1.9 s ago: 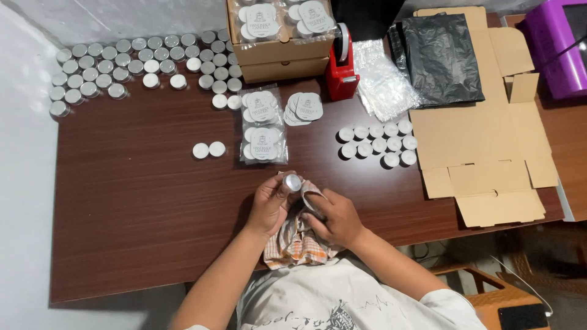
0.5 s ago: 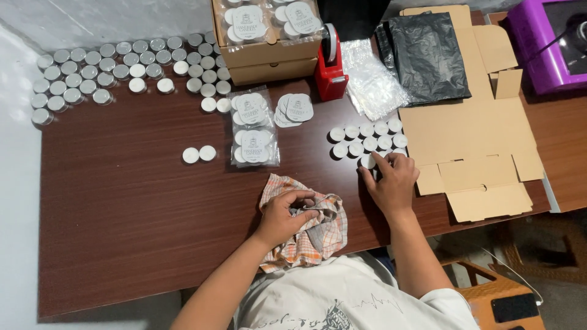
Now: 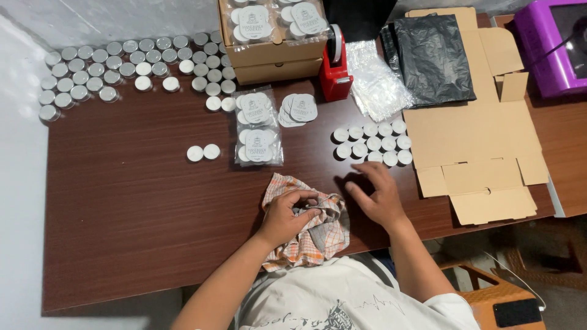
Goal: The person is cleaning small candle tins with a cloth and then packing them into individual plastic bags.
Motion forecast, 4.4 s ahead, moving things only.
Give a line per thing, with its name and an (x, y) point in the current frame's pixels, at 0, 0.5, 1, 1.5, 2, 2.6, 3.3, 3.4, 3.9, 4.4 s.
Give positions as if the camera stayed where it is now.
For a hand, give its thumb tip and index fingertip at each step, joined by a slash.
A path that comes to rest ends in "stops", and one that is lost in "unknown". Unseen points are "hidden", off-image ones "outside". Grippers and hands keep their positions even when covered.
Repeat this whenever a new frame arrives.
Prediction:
orange and white checkered cloth: (310, 229) (300, 223) (302, 221) (307, 219) (296, 221) (293, 219) (298, 218) (292, 220) stops
small round candle tin: (194, 153) (194, 153) (192, 157) (286, 182) (292, 191) (290, 184) (289, 185) (289, 185) (297, 193) (287, 186)
left hand: (320, 211)/(318, 194) (250, 169)/(249, 161) (198, 163)/(193, 148) (287, 188)/(287, 171) (300, 195)/(300, 183) (292, 189)/(293, 178) (307, 197)/(306, 186) (291, 190)/(292, 179) (306, 200)/(306, 188) (290, 191)/(290, 178)
right hand: (348, 182)/(352, 166) (334, 189)/(325, 190) (336, 190)/(342, 192) (339, 190)/(349, 189) (305, 213)/(301, 183) (294, 245)/(297, 191) (299, 236)/(304, 179) (292, 251)/(294, 193) (296, 229)/(302, 177) (288, 249)/(293, 192)

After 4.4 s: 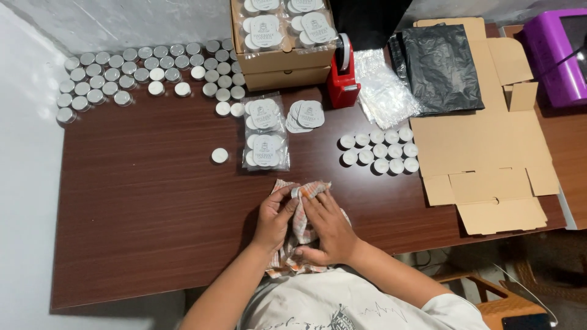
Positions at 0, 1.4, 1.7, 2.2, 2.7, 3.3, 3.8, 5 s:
small round candle tin: (295, 192) hidden hidden (307, 203) (299, 193) (300, 197) (302, 201) (304, 202)
left hand: (298, 198)/(298, 185) (316, 212)/(317, 202) (316, 213)/(317, 202) (314, 210)/(314, 195) (298, 198)/(299, 182) (303, 200)/(306, 190) (302, 205)/(307, 196) (309, 208)/(309, 195)
right hand: (295, 255)/(301, 198) (308, 233)/(307, 197) (314, 224)/(308, 197) (322, 211)/(314, 192) (313, 224)/(305, 203) (303, 231)/(305, 198) (310, 222)/(310, 193) (310, 215)/(312, 198)

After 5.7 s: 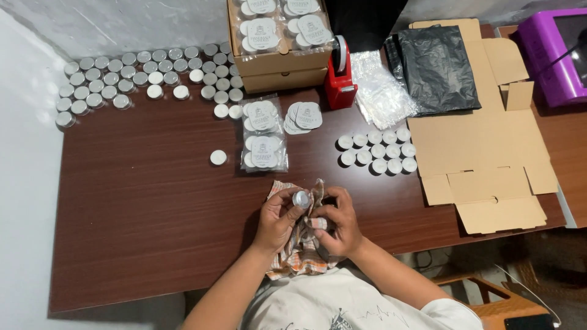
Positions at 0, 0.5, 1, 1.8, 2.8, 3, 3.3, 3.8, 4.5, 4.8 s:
small round candle tin: (301, 198) (323, 204) (365, 176) (364, 170) stops
small round candle tin: (217, 158) (217, 158) (217, 158) (217, 158) (241, 169) (290, 194) hidden hidden hidden hidden
left hand: (305, 205)/(300, 189) (324, 223)/(315, 198) (325, 221)/(318, 203) (319, 222)/(316, 208) (243, 174)/(243, 162) (281, 187)/(296, 186) (294, 191)/(302, 186) (298, 191)/(305, 194) stops
right hand: (314, 228)/(313, 218) (321, 211)/(317, 193) (361, 180)/(364, 173) (315, 209)/(311, 196) (330, 195)/(327, 180) (331, 201)/(324, 194) (296, 232)/(298, 200) (291, 231)/(297, 187) (289, 237)/(296, 191) (288, 236)/(298, 187)

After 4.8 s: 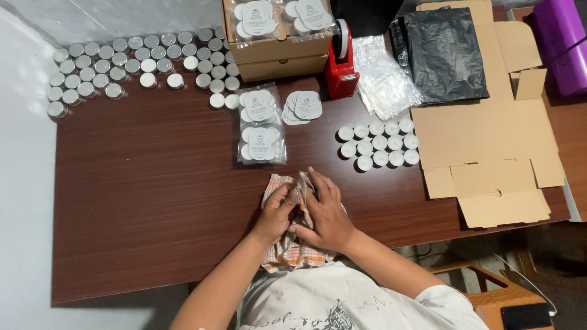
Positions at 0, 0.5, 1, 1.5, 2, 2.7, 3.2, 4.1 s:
left hand: (297, 184)/(301, 191) (289, 179)/(297, 185) (294, 185)/(302, 189) (307, 197)/(306, 198) (304, 198)/(307, 200) (304, 196)/(311, 191) (297, 195)/(296, 179) (295, 193)/(302, 183)
right hand: (287, 230)/(297, 181) (289, 229)/(295, 185) (288, 231)/(294, 188) (299, 222)/(301, 188) (302, 220)/(301, 189) (312, 206)/(301, 186) (306, 215)/(298, 192) (309, 209)/(301, 187)

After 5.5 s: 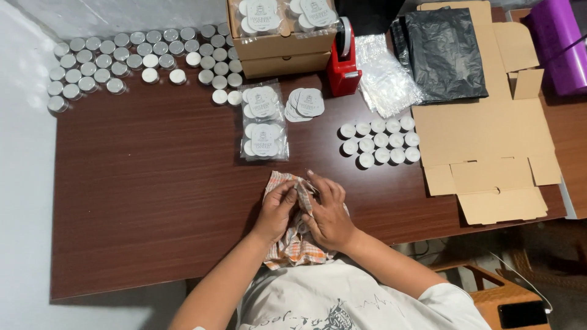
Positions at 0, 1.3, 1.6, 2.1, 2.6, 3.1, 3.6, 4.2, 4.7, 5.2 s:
left hand: (295, 186)/(300, 180) (297, 194)/(300, 177) (307, 204)/(303, 186) (306, 209)/(298, 178) (290, 192)/(292, 176) (298, 196)/(294, 179) (300, 198)/(296, 183) (296, 195)/(301, 185) (289, 188)/(298, 181) (294, 190)/(303, 182)
right hand: (301, 216)/(296, 186) (311, 205)/(303, 179) (316, 207)/(304, 183) (318, 214)/(300, 194) (310, 209)/(301, 184) (310, 207)/(302, 179) (308, 210)/(301, 185) (307, 211)/(300, 183) (304, 219)/(294, 192) (313, 202)/(313, 181)

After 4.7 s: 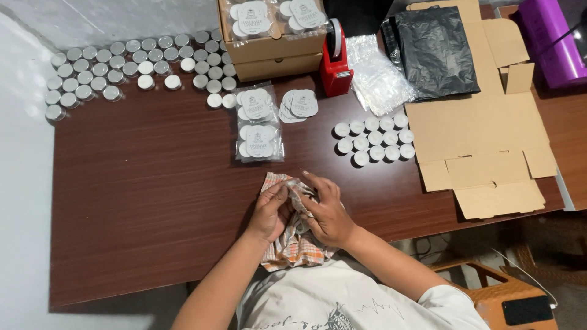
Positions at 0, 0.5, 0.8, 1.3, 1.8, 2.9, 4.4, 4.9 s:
small round candle tin: (295, 191) (297, 191) (307, 200) (335, 172) (347, 163) stops
small round candle tin: (214, 100) (214, 100) (214, 100) (214, 100) (214, 100) (214, 100) (287, 197) (286, 205)
left hand: (286, 186)/(295, 180) (290, 189)/(300, 181) (311, 202)/(309, 190) (312, 202)/(311, 189) (318, 207)/(316, 193) (318, 204)/(314, 193) (287, 179)/(295, 178) (274, 190)/(287, 186)
right hand: (301, 216)/(291, 190) (310, 200)/(308, 179) (306, 208)/(303, 191) (332, 183)/(336, 163) (345, 170)/(354, 155) (317, 202)/(313, 193) (295, 207)/(293, 189) (289, 237)/(285, 191)

